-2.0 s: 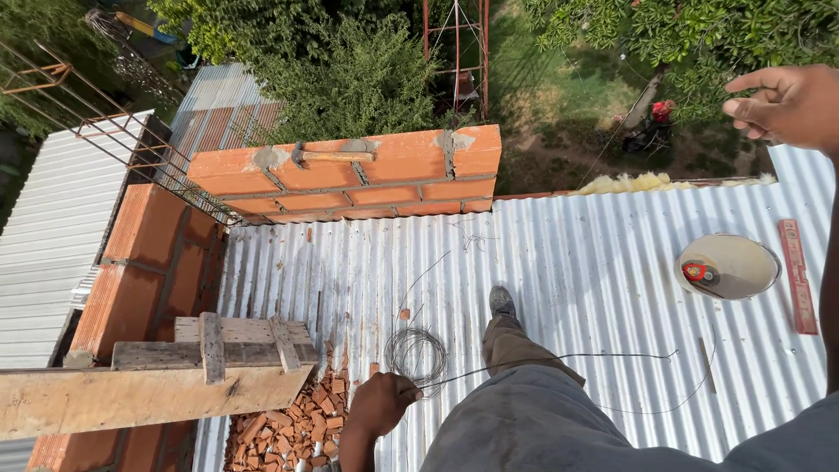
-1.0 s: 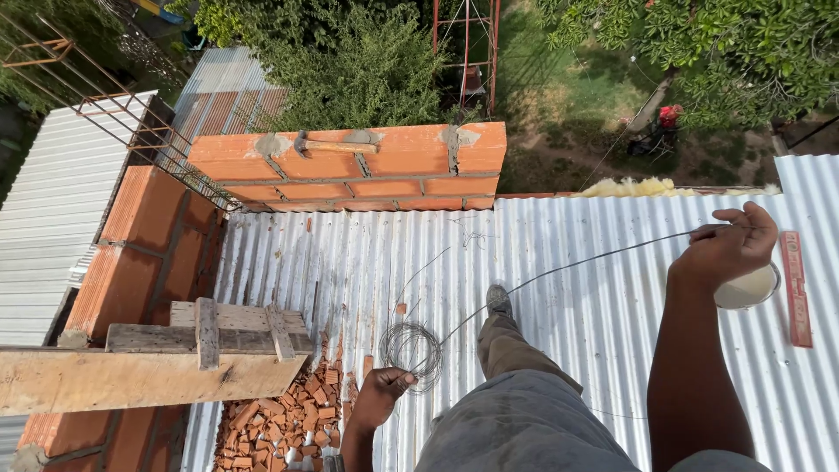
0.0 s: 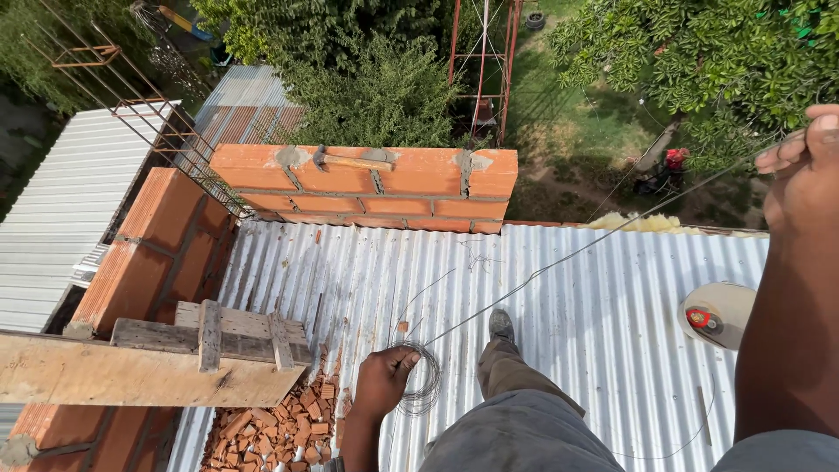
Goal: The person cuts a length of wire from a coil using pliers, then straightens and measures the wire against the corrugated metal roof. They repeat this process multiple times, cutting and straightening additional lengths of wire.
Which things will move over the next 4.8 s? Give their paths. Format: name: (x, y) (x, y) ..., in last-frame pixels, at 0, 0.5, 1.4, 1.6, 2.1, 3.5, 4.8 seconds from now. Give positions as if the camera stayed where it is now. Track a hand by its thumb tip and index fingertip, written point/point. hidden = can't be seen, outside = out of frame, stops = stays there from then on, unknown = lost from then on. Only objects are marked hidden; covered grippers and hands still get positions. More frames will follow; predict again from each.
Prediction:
straightened length of wire: (557, 262) (511, 299) (483, 305) (491, 329) (492, 334) (494, 335) (506, 334)
left hand: (417, 355)/(419, 358) (410, 388)/(416, 376) (417, 346)/(425, 349) (435, 362)/(417, 381) (443, 369)/(446, 365) (449, 366)/(432, 385) (468, 366)/(442, 396)
right hand: (830, 120)/(810, 113) (654, 216)/(638, 212) (603, 246)/(590, 252) (602, 252)/(589, 256) (615, 248)/(600, 252) (610, 248)/(612, 266) (650, 229)/(644, 242)

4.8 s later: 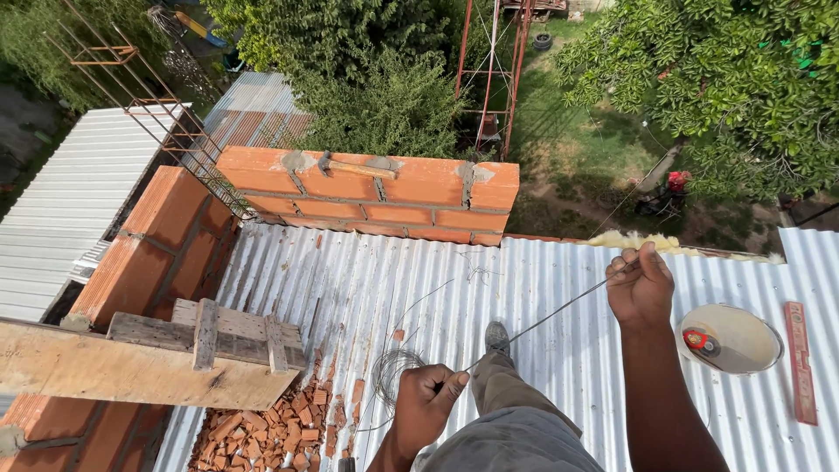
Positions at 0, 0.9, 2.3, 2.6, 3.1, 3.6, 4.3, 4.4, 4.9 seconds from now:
straightened length of wire: (505, 342) (490, 329) (516, 332) (524, 324) (522, 320) (516, 312) (497, 305) (469, 299) (474, 298)
left hand: (466, 372)/(439, 402) (448, 351)/(430, 378) (475, 375)/(455, 400) (484, 380)/(465, 407) (480, 382)/(458, 408) (470, 360)/(449, 386) (470, 368)/(463, 399) (460, 357)/(460, 389) (449, 348)/(441, 380)
right hand: (648, 242)/(643, 255) (614, 258)/(578, 285) (559, 279)/(531, 311) (567, 262)/(550, 304) (556, 270)/(538, 309) (551, 271)/(529, 307) (512, 274)/(494, 295) (454, 325)/(449, 334) (450, 329)/(452, 336)

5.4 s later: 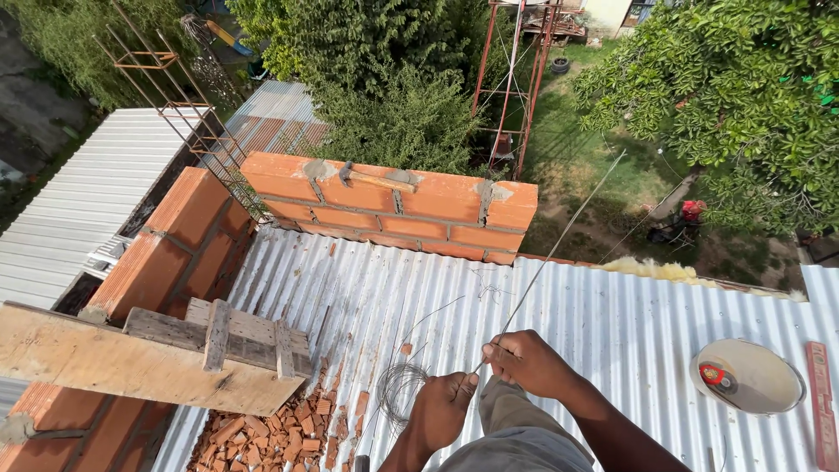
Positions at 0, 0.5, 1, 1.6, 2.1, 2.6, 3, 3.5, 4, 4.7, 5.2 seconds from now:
straightened length of wire: (505, 328) (521, 339) (520, 338) (511, 349) (509, 342) (513, 341) (509, 340) (517, 339) (529, 333) (529, 354) (483, 410)
left hand: (476, 376)/(453, 403) (475, 371)/(447, 398) (470, 374)/(446, 398) (466, 375)/(447, 405) (468, 380)/(448, 404) (472, 378)/(450, 403) (468, 387)/(467, 397) (468, 391)/(462, 410) (457, 389)/(452, 406) (455, 422)/(432, 445) outside
right hand: (485, 348)/(495, 371) (492, 344)/(488, 377) (494, 347)/(481, 373) (476, 358)/(497, 383) (489, 348)/(485, 374) (496, 346)/(484, 367) (524, 318)/(514, 338) (539, 312)/(530, 323) (562, 303)/(555, 312) (548, 309)/(550, 318) (445, 380)/(451, 385)

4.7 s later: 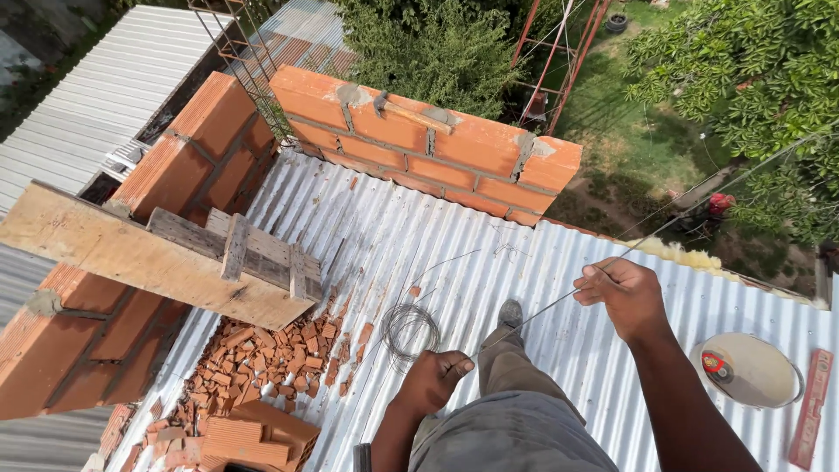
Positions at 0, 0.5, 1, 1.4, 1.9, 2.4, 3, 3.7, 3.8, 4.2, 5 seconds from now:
straightened length of wire: (537, 313) (481, 358) (433, 342) (398, 320) (398, 320) (398, 320) hidden hidden hidden hidden hidden
folded length of wire: hidden hidden hidden hidden hidden hidden (513, 370) (539, 409) (534, 419) (562, 345) (353, 355)
long-handled cutting pliers: (362, 458) (362, 458) (362, 458) (362, 458) (403, 440) (448, 295) (356, 405) (393, 415) (406, 416) (464, 358) (461, 344)
left hand: (472, 362)/(446, 380) (385, 459)/(382, 451) outside (377, 457)/(374, 453) (402, 362)/(399, 358) (364, 348)/(363, 355) (370, 374)/(357, 384) (417, 398)/(417, 397) (430, 399)/(430, 399) (492, 341)/(497, 342) (315, 298)/(299, 273)
right hand: (588, 269)/(587, 278) (460, 323)/(465, 329) (425, 319)/(428, 321) (418, 342)/(414, 336) (385, 381)/(422, 389) (454, 300)/(460, 314) (354, 407)/(356, 413) (522, 431)/(536, 430) (520, 445)/(518, 447) (491, 375)/(488, 375) (431, 409)/(440, 355)

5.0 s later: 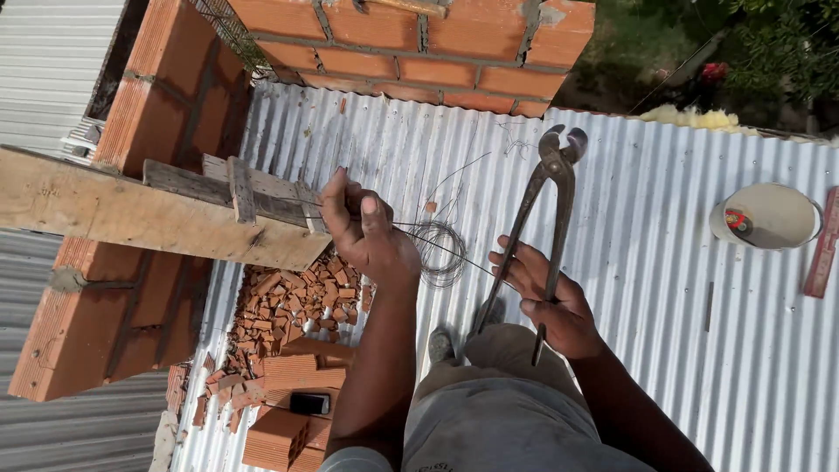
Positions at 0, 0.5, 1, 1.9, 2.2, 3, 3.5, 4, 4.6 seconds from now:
folded length of wire: (446, 249) (469, 303) (506, 387) (571, 437) (583, 464) outside outside outside outside
long-handled cutting pliers: (540, 229) (776, 299) (721, 271) (621, 321) (625, 326) (634, 338) (750, 309) (746, 320) (741, 324)
right hand: (521, 302)/(522, 243) (755, 348)/(823, 272) (734, 353)/(711, 333) (675, 395)/(642, 382) (624, 375)/(628, 322) (645, 358)/(620, 332) (797, 309)/(710, 319) (770, 308)/(684, 328) (749, 306)/(673, 328)

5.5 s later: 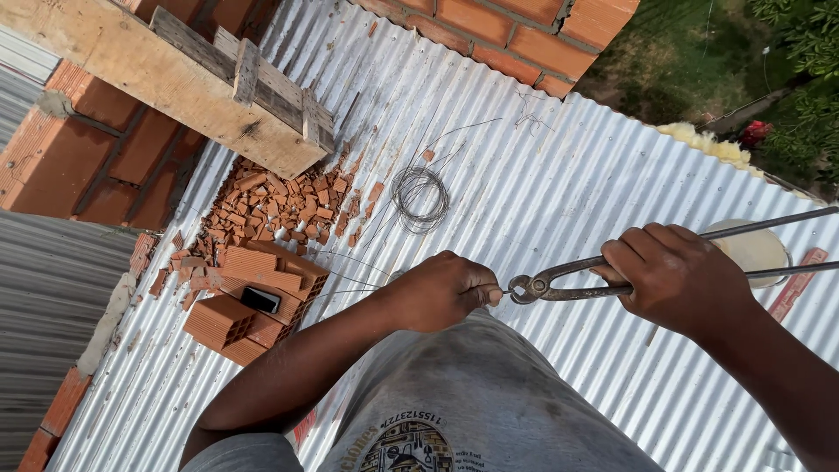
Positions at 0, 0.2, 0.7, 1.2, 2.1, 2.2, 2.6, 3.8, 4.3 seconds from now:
folded length of wire: (387, 287) (403, 264) (435, 184) (470, 235) (507, 263) (513, 262) (543, 230) (596, 246) (595, 252)
long-handled cutting pliers: (642, 267) (650, 273) (479, 308) (411, 343) stops
left hand: (498, 294)/(484, 310) (507, 276)/(487, 286) (466, 185)/(464, 194) (480, 162)/(493, 165) (531, 166)/(535, 163) (569, 191)/(579, 185) (544, 226)/(543, 219) (480, 193)/(488, 195) (455, 165)/(458, 167)
right hand: (601, 257)/(621, 265) (626, 266)/(634, 266) (464, 314)/(451, 309) (409, 366)/(408, 319) (496, 301)/(500, 306) (493, 294)/(498, 279) (542, 254)/(565, 218) (642, 317)/(645, 306) unknown

